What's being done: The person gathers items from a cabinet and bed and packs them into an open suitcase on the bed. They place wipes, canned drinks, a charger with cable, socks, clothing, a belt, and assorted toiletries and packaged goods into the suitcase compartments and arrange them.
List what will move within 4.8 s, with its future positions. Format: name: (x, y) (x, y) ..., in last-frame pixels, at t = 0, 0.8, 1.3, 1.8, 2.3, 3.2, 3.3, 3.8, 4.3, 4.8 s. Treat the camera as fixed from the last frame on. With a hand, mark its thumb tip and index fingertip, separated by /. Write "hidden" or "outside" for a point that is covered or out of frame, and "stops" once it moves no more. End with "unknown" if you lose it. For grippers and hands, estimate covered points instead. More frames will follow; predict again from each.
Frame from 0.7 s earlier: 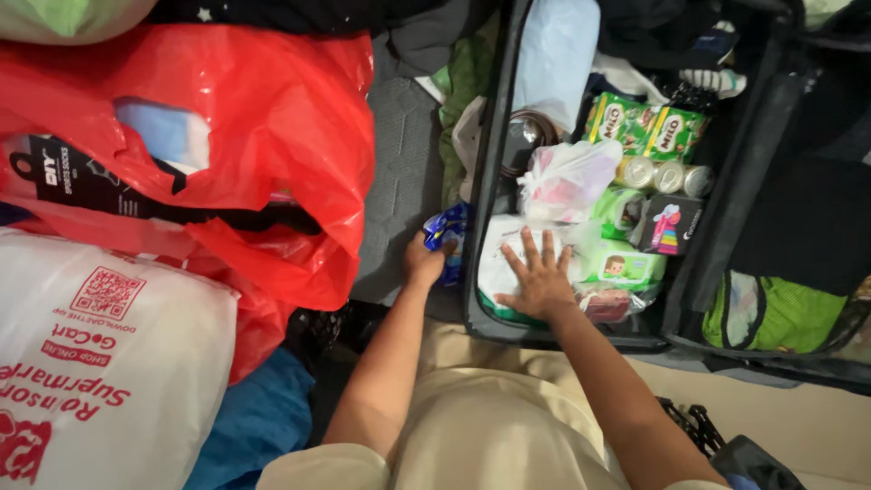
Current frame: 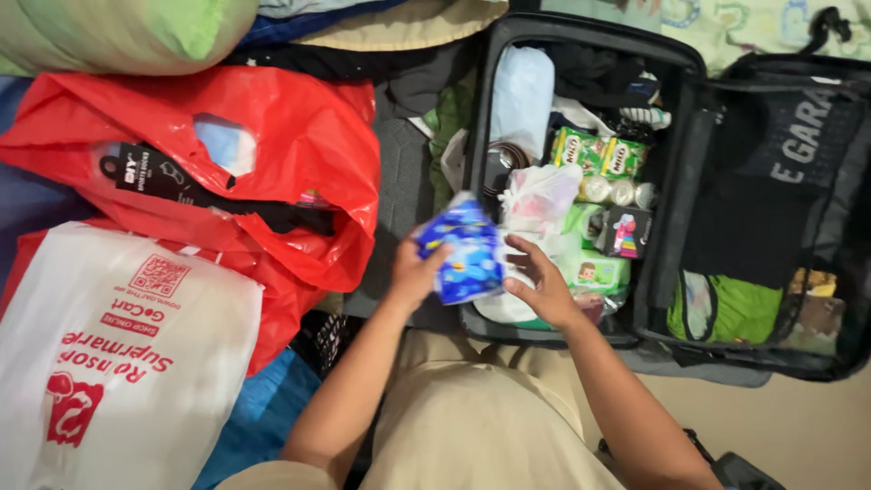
blue plastic packet: (463, 252) (510, 267) (512, 266) (505, 265) (523, 256) stops
small white bag: (453, 158) (453, 158) (453, 158) (453, 158) (453, 158) (433, 199) (407, 232) (393, 200) stops
open black suitcase: (667, 197) (667, 197) (667, 197) (667, 197) (663, 197) (670, 191) stops
left hand: (451, 246)/(442, 227) (449, 260)/(429, 244) (443, 260)/(434, 248) (445, 259)/(427, 254) (466, 218)/(463, 210) (407, 186)/(400, 179) (380, 199)/(373, 192) (473, 200)/(451, 181) (457, 205)/(446, 197) (472, 216)/(458, 193)
right hand: (503, 283)/(510, 242) (513, 286)/(525, 265) (514, 284)/(537, 254) (510, 289)/(536, 259) (456, 340)/(483, 299) (469, 331)/(489, 322) (471, 332)/(487, 323) (483, 329)/(495, 315) (492, 334)/(505, 322) (483, 332)/(499, 322)

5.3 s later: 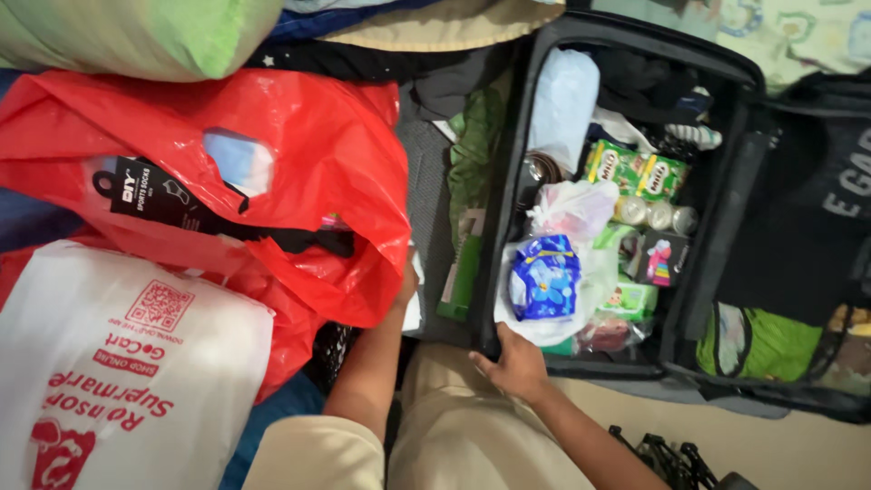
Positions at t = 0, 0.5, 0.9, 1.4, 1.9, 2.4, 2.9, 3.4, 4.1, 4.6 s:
blue plastic packet: (544, 276) (544, 276) (544, 276) (560, 270) (520, 267) (537, 265) (537, 265) (537, 265) (537, 265) hidden
small white bag: (412, 289) (548, 330) (599, 371) (565, 316) (516, 298) (507, 295) (501, 284) (511, 301) (511, 301) hidden
open black suitcase: (708, 218) (717, 232) stops
left hand: (414, 265)/(408, 241) (516, 282)/(515, 266) (552, 322)/(554, 330) (550, 325)/(567, 285) (509, 295)/(518, 258) (503, 310)/(507, 298) (513, 320)/(496, 292) (622, 360)/(619, 346) outside outside
right hand: (475, 355)/(496, 334) (509, 362)/(524, 312) (595, 363)/(594, 342) (538, 305)/(538, 290) (599, 343)/(598, 322) (619, 347)/(615, 334) (584, 382)/(586, 371) (691, 402)/(691, 387) outside outside

